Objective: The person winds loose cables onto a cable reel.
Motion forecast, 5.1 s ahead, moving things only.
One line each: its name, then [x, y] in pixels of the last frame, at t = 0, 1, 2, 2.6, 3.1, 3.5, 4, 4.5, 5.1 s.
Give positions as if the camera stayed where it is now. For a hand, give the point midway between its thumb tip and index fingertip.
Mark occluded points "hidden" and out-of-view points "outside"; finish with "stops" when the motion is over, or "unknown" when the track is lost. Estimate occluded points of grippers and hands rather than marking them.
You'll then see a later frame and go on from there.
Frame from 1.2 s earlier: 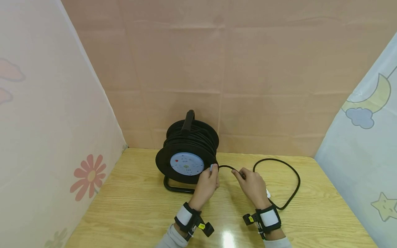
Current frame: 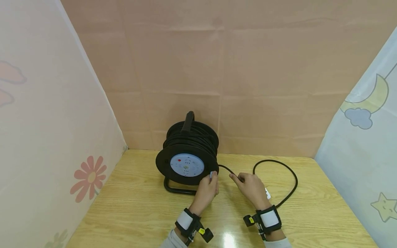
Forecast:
left hand: [219, 182] [214, 188] [203, 191] [197, 191] [194, 190] [191, 190] [186, 190] [180, 187] [176, 185]

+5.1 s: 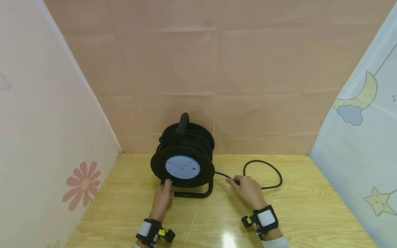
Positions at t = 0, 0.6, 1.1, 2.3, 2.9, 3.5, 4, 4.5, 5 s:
left hand: [172, 187] [169, 186] [165, 184] [160, 178] [159, 175] [158, 171] [159, 167] stops
right hand: [235, 187] [235, 187] [233, 187] [233, 189] [233, 189] [236, 188] [240, 185] [242, 181] [242, 179]

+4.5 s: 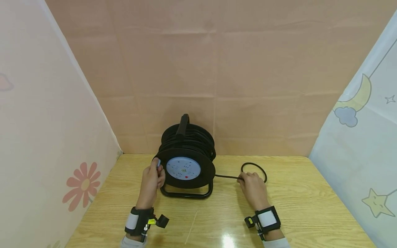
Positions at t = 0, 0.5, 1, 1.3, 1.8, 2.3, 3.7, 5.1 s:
black power cable with white plug: [254, 164] [256, 166] [256, 168] [256, 168] [256, 169] [254, 172] [250, 177] [241, 186]
left hand: [160, 166] [161, 165] [163, 163] [165, 162] [171, 160] [176, 159] [195, 161] [213, 175]
right hand: [242, 182] [241, 180] [240, 183] [238, 185] [238, 185] [234, 187] [229, 192] [230, 194]

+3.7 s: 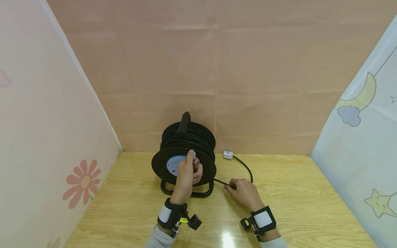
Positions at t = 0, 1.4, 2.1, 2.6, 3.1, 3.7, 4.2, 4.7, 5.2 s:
black power cable with white plug: [251, 176] [242, 184] [235, 188] [233, 188] [233, 187] [230, 179] [229, 179] [226, 183] [225, 184]
left hand: [196, 160] [214, 174] [216, 178] [215, 182] [213, 185] [210, 187] [207, 190] [203, 192] [199, 193]

